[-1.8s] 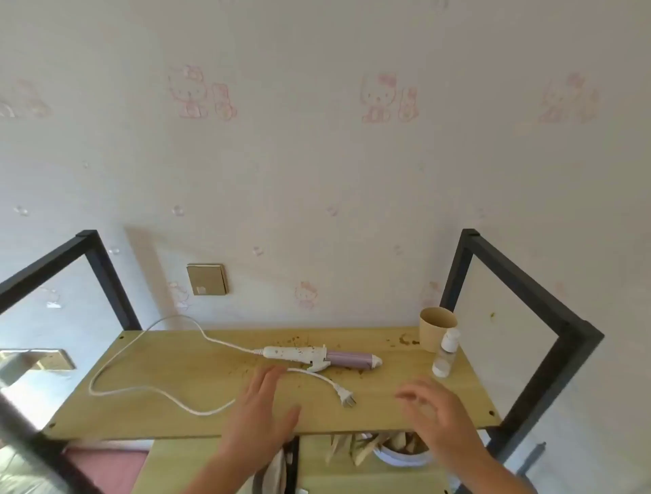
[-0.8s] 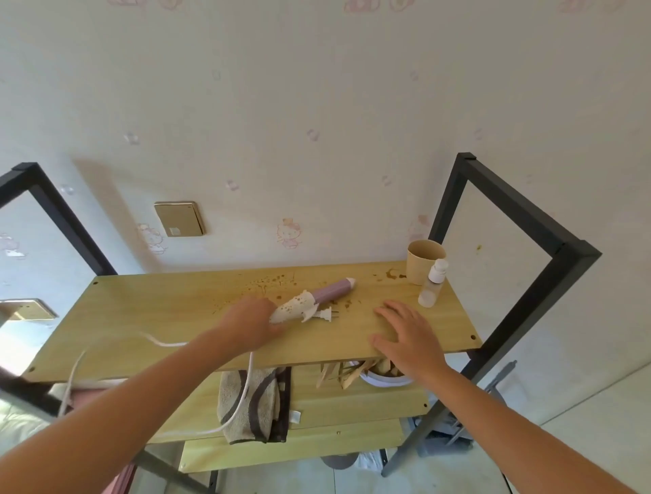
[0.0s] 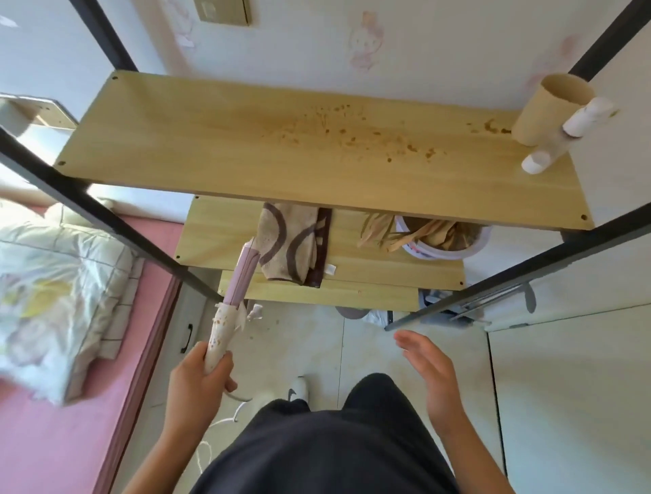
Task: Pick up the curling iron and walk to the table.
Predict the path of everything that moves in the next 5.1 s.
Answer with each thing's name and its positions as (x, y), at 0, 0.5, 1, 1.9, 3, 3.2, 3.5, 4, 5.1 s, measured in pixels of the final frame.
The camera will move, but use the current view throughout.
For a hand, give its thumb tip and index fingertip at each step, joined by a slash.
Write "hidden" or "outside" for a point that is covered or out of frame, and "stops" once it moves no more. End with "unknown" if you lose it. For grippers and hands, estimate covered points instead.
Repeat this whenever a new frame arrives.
white and purple curling iron: (226, 313) (202, 357) outside outside hidden hidden hidden hidden hidden
left hand: (226, 358)/(225, 367) (227, 401)/(225, 420) outside outside unknown
right hand: (400, 352)/(392, 336) (358, 316)/(342, 304) (258, 390)/(237, 387) outside unknown

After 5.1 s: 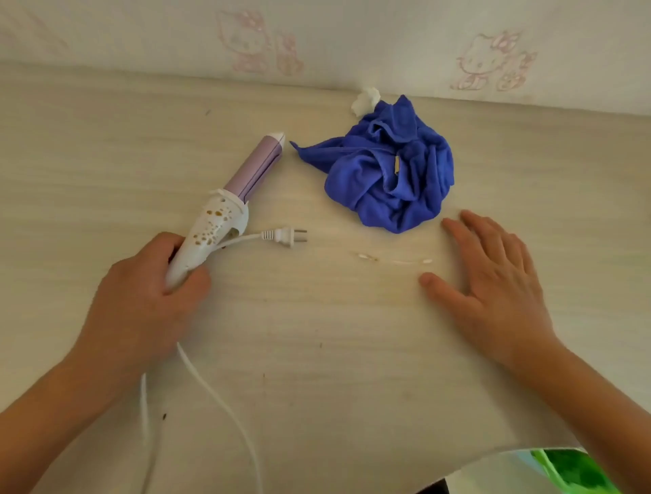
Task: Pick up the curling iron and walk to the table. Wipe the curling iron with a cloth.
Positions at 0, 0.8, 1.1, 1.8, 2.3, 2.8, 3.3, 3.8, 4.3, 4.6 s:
white and purple curling iron: (224, 208) (228, 249) (228, 202) (265, 137) (262, 120) (265, 111) (263, 105) (273, 104) (279, 116) (273, 102)
blue cloth: (389, 168) (389, 168) (383, 164) (387, 172) (402, 148) (344, 212) (330, 236) (335, 221) (338, 193) (331, 224)
left hand: (205, 267)/(201, 265) (209, 294)/(198, 300) (211, 263)/(204, 258) (232, 196)/(249, 209) (235, 199)/(258, 191) (246, 216)/(275, 194) (213, 172)/(261, 191) (248, 208)/(275, 186) (245, 220)/(282, 189) (241, 167)/(259, 200)
right hand: (429, 275)/(447, 224) (438, 286)/(453, 246) (375, 252)/(371, 217) (368, 164)/(371, 170) (399, 103)/(394, 104) (272, 190)/(286, 210) (255, 225)/(256, 247) (269, 188)/(275, 213) (299, 141)/(306, 178) (269, 186)/(264, 210)

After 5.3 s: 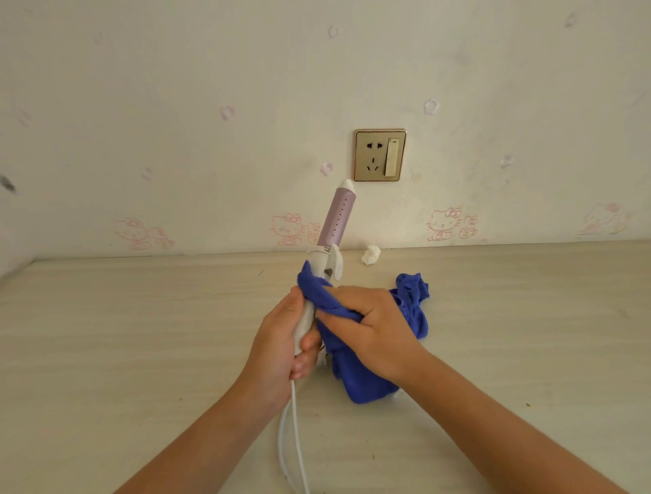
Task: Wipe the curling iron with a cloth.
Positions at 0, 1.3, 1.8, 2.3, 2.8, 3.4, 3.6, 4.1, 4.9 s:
white and purple curling iron: (320, 261) (316, 284) (314, 290) (324, 284) (320, 292) (294, 270) (303, 273) (317, 292) (298, 276)
blue cloth: (360, 342) (355, 332) (354, 337) (360, 322) (357, 328) (342, 367) (347, 349) (354, 337) (348, 362)
left hand: (301, 288)/(321, 316) (298, 300)/(319, 330) (299, 307)/(316, 344) (311, 302)/(325, 334) (309, 308)/(327, 330) (280, 285)/(300, 295) (283, 291)/(310, 307) (297, 298)/(323, 335) (277, 283)/(313, 311)
right hand: (328, 306)/(331, 324) (336, 300)/(314, 295) (338, 301)/(317, 299) (347, 279)/(350, 274) (340, 293)/(341, 298) (303, 351)/(297, 356) (322, 311)/(315, 313) (335, 297)/(335, 306) (308, 333)/(293, 334)

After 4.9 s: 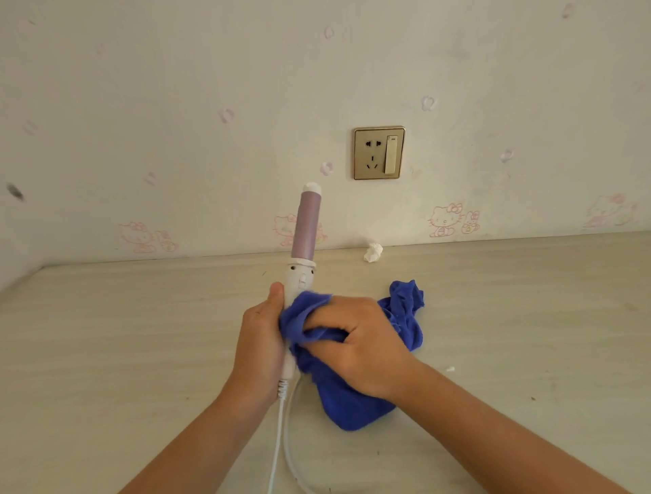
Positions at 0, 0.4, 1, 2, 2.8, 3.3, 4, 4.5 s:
white and purple curling iron: (300, 275) (299, 273) (304, 275) (292, 277) (294, 285) (300, 288) (301, 292) (325, 312)
blue cloth: (350, 359) (351, 363) (350, 365) (348, 360) (351, 360) (356, 345) (355, 352) (373, 317)
left hand: (279, 282)/(316, 309) (276, 274)/(300, 314) (282, 280)/(322, 303) (270, 280)/(314, 288) (276, 282)/(322, 290) (285, 282)/(320, 314) (291, 286)/(325, 313) (311, 296)/(336, 334)
right hand: (310, 331)/(295, 332) (308, 339)/(298, 343) (310, 337)/(294, 337) (314, 323)/(301, 324) (320, 321)/(305, 321) (338, 306)/(316, 303) (337, 314)/(310, 304) (362, 268)/(360, 279)

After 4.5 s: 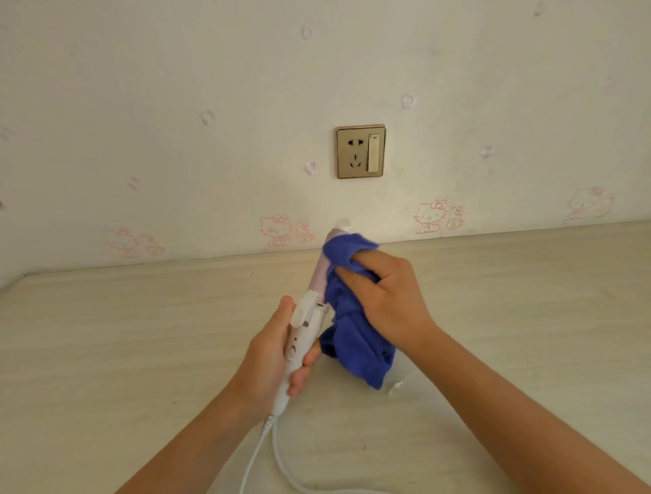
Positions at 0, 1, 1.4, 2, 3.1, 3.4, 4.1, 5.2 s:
white and purple curling iron: (309, 311) (305, 328) (304, 330) (302, 326) (292, 332) (294, 333) (290, 329) (287, 328)
blue cloth: (356, 314) (348, 331) (348, 331) (350, 333) (348, 349) (349, 339) (355, 319) (338, 351)
left hand: (294, 296)/(320, 332) (288, 320)/(316, 347) (286, 319)/(321, 347) (287, 320)/(320, 340) (314, 345)/(310, 350) (304, 339)/(306, 358) (302, 352)/(310, 336) (283, 317)/(300, 345)
right hand: (345, 265)/(342, 277) (328, 292)/(339, 309) (330, 292)/(344, 309) (331, 284)/(325, 302) (313, 308)/(305, 319) (323, 296)/(326, 318) (344, 269)/(356, 292) (311, 303)/(314, 332)

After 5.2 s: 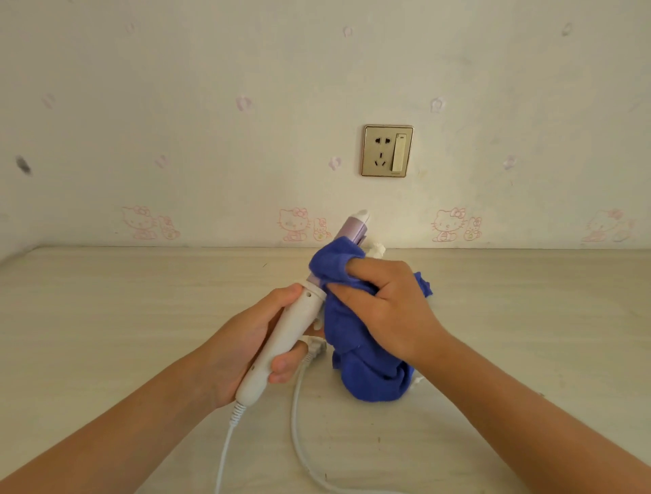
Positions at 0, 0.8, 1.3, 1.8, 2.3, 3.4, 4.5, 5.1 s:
white and purple curling iron: (307, 301) (305, 301) (310, 301) (312, 300) (304, 296) (308, 293) (318, 300) (299, 271)
blue cloth: (361, 326) (365, 325) (373, 307) (372, 310) (363, 330) (368, 323) (383, 299) (352, 372)
left hand: (305, 288)/(318, 322) (308, 301)/(321, 303) (305, 277)/(330, 316) (318, 283)/(321, 311) (319, 287)/(311, 297) (323, 309)/(320, 289) (304, 275)/(335, 311) (286, 250)/(329, 279)
right hand: (335, 277)/(340, 300) (335, 277)/(342, 300) (361, 250)/(367, 272) (356, 259)/(367, 281) (334, 282)/(328, 293) (344, 273)/(348, 293) (375, 238)/(384, 263) (297, 336)/(297, 355)

